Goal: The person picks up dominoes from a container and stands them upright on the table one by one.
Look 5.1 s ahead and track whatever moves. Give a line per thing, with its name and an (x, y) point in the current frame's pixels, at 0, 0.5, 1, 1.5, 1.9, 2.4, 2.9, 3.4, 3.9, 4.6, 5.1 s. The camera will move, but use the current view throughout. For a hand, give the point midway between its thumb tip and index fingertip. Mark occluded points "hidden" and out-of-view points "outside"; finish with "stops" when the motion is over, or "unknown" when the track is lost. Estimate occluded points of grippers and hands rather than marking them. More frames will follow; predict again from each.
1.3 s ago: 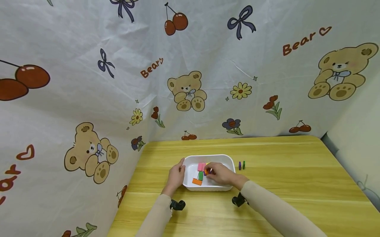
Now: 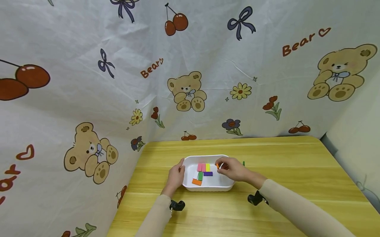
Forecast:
orange domino: (218, 166) (223, 163) (230, 161) (235, 160) (241, 160) (247, 160) (248, 161) (248, 163) stops
right hand: (219, 170) (224, 167) (231, 164) (237, 163) (242, 163) (248, 162) (250, 162) (250, 164) stops

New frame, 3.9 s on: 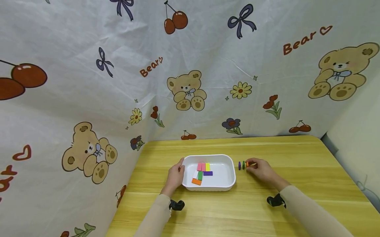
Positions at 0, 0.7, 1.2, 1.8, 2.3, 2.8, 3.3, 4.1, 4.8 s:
right hand: (249, 166) (250, 167) (251, 166) (250, 162) (242, 164) (235, 165) (224, 168) (215, 167) (211, 169)

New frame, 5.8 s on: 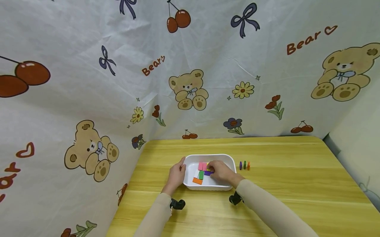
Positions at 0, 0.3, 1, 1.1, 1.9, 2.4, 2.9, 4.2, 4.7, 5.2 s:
purple domino: (208, 173) (208, 173) (208, 176) (209, 176) (208, 176) (206, 173) (206, 171) (223, 161) (233, 158) (244, 158)
right hand: (211, 174) (212, 175) (209, 179) (209, 179) (209, 178) (208, 176) (207, 173) (224, 164) (235, 161) (246, 161)

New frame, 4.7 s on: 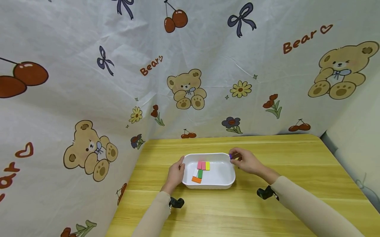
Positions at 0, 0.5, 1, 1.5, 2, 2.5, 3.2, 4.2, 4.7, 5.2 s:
purple domino: (232, 157) (243, 157) (250, 157) (252, 159) (251, 162) stops
right hand: (233, 159) (244, 159) (251, 159) (254, 161) (254, 164) (253, 165) (254, 166) (253, 159) (245, 158) (234, 159)

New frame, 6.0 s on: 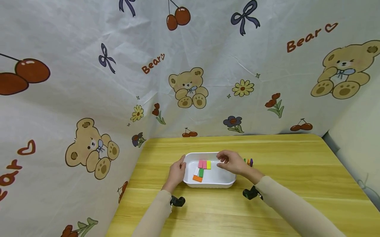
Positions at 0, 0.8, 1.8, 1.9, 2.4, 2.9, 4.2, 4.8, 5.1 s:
right hand: (220, 162) (214, 163) (210, 166) (210, 166) (210, 168) (210, 169) stops

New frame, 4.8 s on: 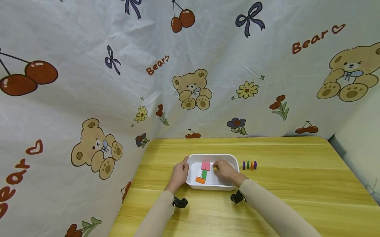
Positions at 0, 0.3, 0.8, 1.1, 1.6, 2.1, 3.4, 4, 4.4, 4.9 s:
yellow domino: (216, 169) (216, 169) (215, 168) (214, 166) (214, 166) (218, 167) (241, 156) (255, 156) (260, 157) (262, 160)
right hand: (216, 170) (217, 170) (215, 168) (214, 167) (215, 167) (219, 165) (242, 154) (256, 155) (262, 156) (265, 159)

